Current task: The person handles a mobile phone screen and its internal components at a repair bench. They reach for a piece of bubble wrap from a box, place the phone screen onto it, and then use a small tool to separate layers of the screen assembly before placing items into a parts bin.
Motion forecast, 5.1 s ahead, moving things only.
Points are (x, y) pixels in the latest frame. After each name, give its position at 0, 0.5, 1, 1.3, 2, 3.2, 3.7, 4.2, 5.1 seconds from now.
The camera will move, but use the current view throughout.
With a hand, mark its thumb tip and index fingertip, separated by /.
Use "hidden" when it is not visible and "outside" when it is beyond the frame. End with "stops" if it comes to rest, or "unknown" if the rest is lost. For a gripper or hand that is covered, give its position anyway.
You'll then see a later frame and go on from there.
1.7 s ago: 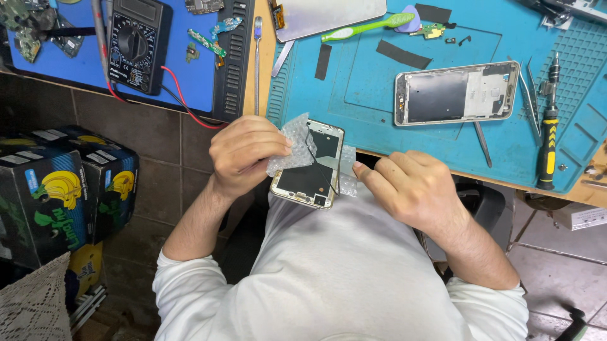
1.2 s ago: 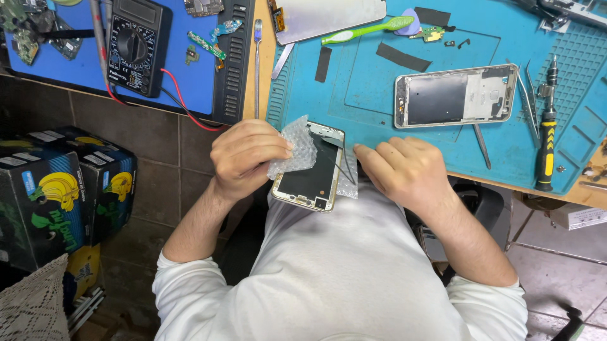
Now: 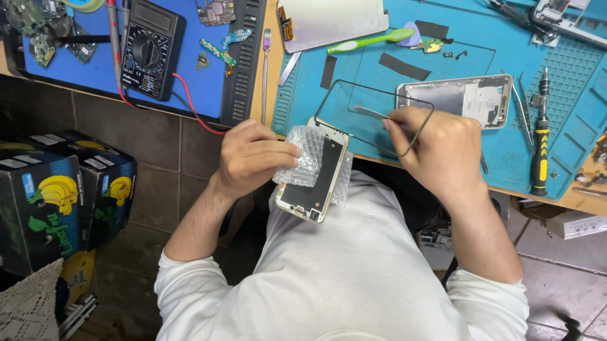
white and gold phone midframe with black center: (313, 171) (317, 168) (315, 171) (321, 175) (409, 279) (510, 295) (530, 287) (521, 319) (480, 249)
small piece of bubble wrap: (303, 157) (308, 153) (306, 156) (310, 161) (410, 260) (518, 281) (534, 274) (521, 306) (454, 273)
thin black phone bezel: (374, 118) (364, 87) (415, 59) (479, 39) (599, 213) (505, 224) (565, 218) hidden hidden
flat metal pry blade: (372, 114) (429, 101) stops
left hand: (294, 150)/(296, 163) (291, 148)/(299, 157) (288, 152)/(297, 164) (290, 153)/(301, 172) (403, 268)/(399, 252) (517, 279)/(509, 283) (536, 272)/(523, 273) (522, 305)/(512, 303) (454, 250)/(447, 238)
right hand: (395, 122)/(393, 121) (424, 141)/(423, 107) (432, 102)/(431, 103) (477, 92)/(477, 86) (559, 257)/(565, 238) (510, 228)/(509, 228) (542, 217)/(541, 216) outside (447, 310)/(445, 301)

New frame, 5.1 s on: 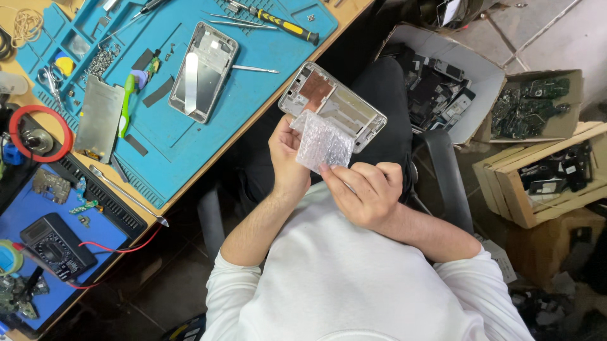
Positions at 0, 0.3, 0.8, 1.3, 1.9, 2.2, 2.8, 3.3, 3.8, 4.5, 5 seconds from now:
white and gold phone midframe with black center: (333, 106) (333, 109) (333, 111) (331, 114) (349, 132) (350, 125) (397, 117) (463, 131) (501, 140) (566, 242) outside
small piece of bubble wrap: (323, 143) (320, 145) (320, 146) (333, 123) (332, 137) (335, 136) (379, 131) (441, 144) (498, 151) (499, 144) (470, 148)
left hand: (320, 129)/(309, 128) (319, 126)/(311, 124) (315, 131)/(310, 127) (320, 129)/(311, 129) (325, 152)/(330, 151) (329, 153)/(336, 151) (375, 147)/(378, 147) (436, 152)/(434, 157) (496, 163)/(491, 167) (489, 138)/(493, 140) unknown
right hand: (330, 172)/(324, 168) (327, 173)/(318, 168) (329, 177)/(318, 171) (372, 175)/(380, 140) (388, 159)/(385, 156) (397, 146)/(400, 156) (448, 160)/(444, 152) (485, 184)/(476, 190) (505, 175)/(497, 172) (558, 247)/(554, 243) (595, 302)/(570, 288)

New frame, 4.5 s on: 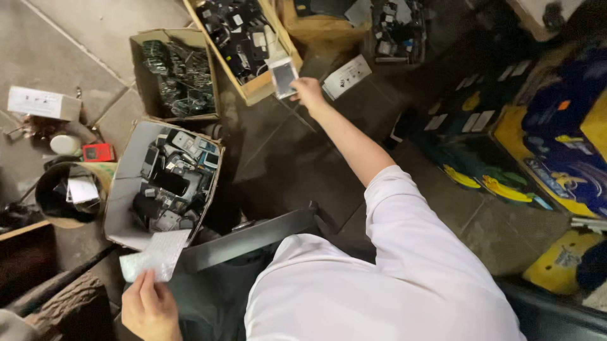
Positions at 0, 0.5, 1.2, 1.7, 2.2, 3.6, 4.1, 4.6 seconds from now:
white and gold phone midframe with black center: (284, 78) (407, 7) hidden hidden hidden hidden hidden hidden
small piece of bubble wrap: (156, 257) (160, 296) outside outside outside outside outside outside
right hand: (291, 84)/(289, 85) (349, 28)/(342, 42) (95, 329)/(90, 326) outside outside outside outside outside

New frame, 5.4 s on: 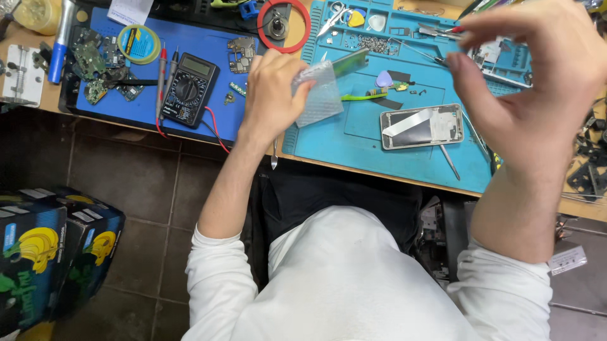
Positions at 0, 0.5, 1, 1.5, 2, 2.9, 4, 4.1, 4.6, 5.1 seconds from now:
small piece of bubble wrap: (318, 95) (341, 141) (350, 138) (347, 141) (354, 139) (325, 127) (343, 131) stops
phone display panel with silver backing: (337, 68) (334, 108) (345, 120) (336, 123) (357, 128) (353, 135) (362, 142) stops
slim metal spudger: (451, 162) (451, 162) (451, 162) (451, 162) (451, 153) (543, 162) (438, 174) (438, 176) (439, 180) (431, 190)
left hand: (311, 83)/(307, 69) (325, 139)/(318, 127) (333, 139)/(324, 132) (330, 140)/(324, 128) (330, 136)/(338, 127) (311, 135)/(333, 130) (348, 137)/(350, 143) stops
right hand: (455, 37)/(466, 33) (398, 176)/(394, 165) (399, 179)/(398, 176) (451, 157)/(457, 156) (463, 166)/(458, 158) (509, 166)/(523, 166) (410, 173)/(433, 178) (410, 174)/(431, 181) (402, 177)/(422, 184) (386, 179)/(405, 188)

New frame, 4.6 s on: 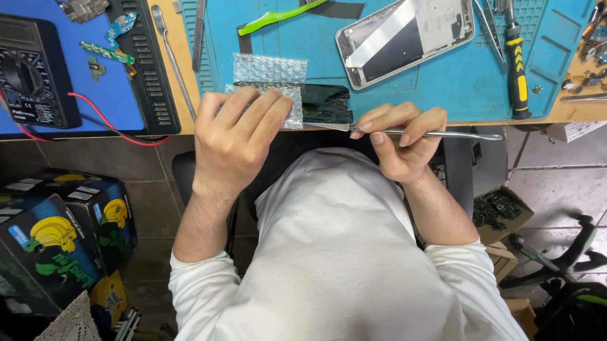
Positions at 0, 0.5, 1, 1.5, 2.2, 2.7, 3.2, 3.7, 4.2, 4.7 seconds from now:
flat metal pry blade: (383, 34) (383, 34) (383, 34) (383, 34) (383, 34) (383, 34) (383, 34) (383, 34) (378, 39) (360, 126)
slim metal spudger: (429, 134) (414, 155) (396, 158) (400, 153) (361, 195) (346, 196) (476, 80) outside (484, 21) (484, 21)
left hand: (278, 99)/(289, 102) (275, 102)/(289, 103) (275, 103)/(286, 105) (277, 104)/(286, 105) (276, 102)/(288, 100) (274, 104)/(290, 102) (280, 109)/(294, 105) (277, 112)/(292, 106) (279, 113)/(294, 107) (284, 105)/(292, 103)
right hand: (376, 132)/(405, 140) (353, 139)/(380, 150) (350, 141)/(376, 153) (353, 132)/(379, 145) (335, 157)/(344, 171) (332, 162)/(335, 172) (435, 88)/(453, 61) (402, 24)/(389, 20) (398, 14)/(399, 24) (381, 129)/(385, 127)

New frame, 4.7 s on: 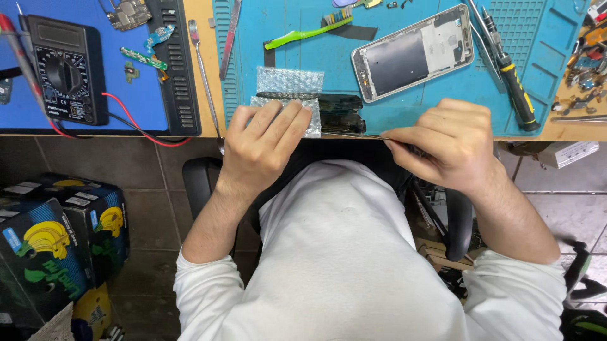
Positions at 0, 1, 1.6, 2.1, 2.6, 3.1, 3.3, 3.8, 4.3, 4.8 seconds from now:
small piece of bubble wrap: (289, 98) (291, 97) (292, 95) (278, 94) (284, 100) (244, 128) (251, 136) (248, 122) (239, 119) (237, 115)
flat metal pry blade: (365, 136) (352, 144) (369, 120) (355, 99) (312, 74) (282, 114) (282, 116) (285, 111) hidden hidden
phone display panel with silver backing: (320, 114) (322, 110) (325, 113) (310, 89) (274, 63) (259, 103) (257, 111) (252, 116) (245, 115) (278, 102)
left hand: (299, 111)/(305, 110) (302, 116)/(312, 110) (298, 101)/(309, 98) (279, 100)/(284, 84) (262, 96)/(257, 69) (237, 123)/(230, 69) (242, 134)/(239, 82) (241, 130)/(222, 86) (239, 118)/(202, 109) (239, 120)/(210, 103)
right hand: (385, 137)/(389, 136) (362, 156)/(361, 152) (386, 120)/(390, 121) (390, 93)/(383, 94) (349, 54)/(347, 54) (306, 105)/(307, 108) (302, 108)/(305, 116) (303, 108)/(311, 116) (315, 106)/(313, 112) (315, 102)/(326, 111)

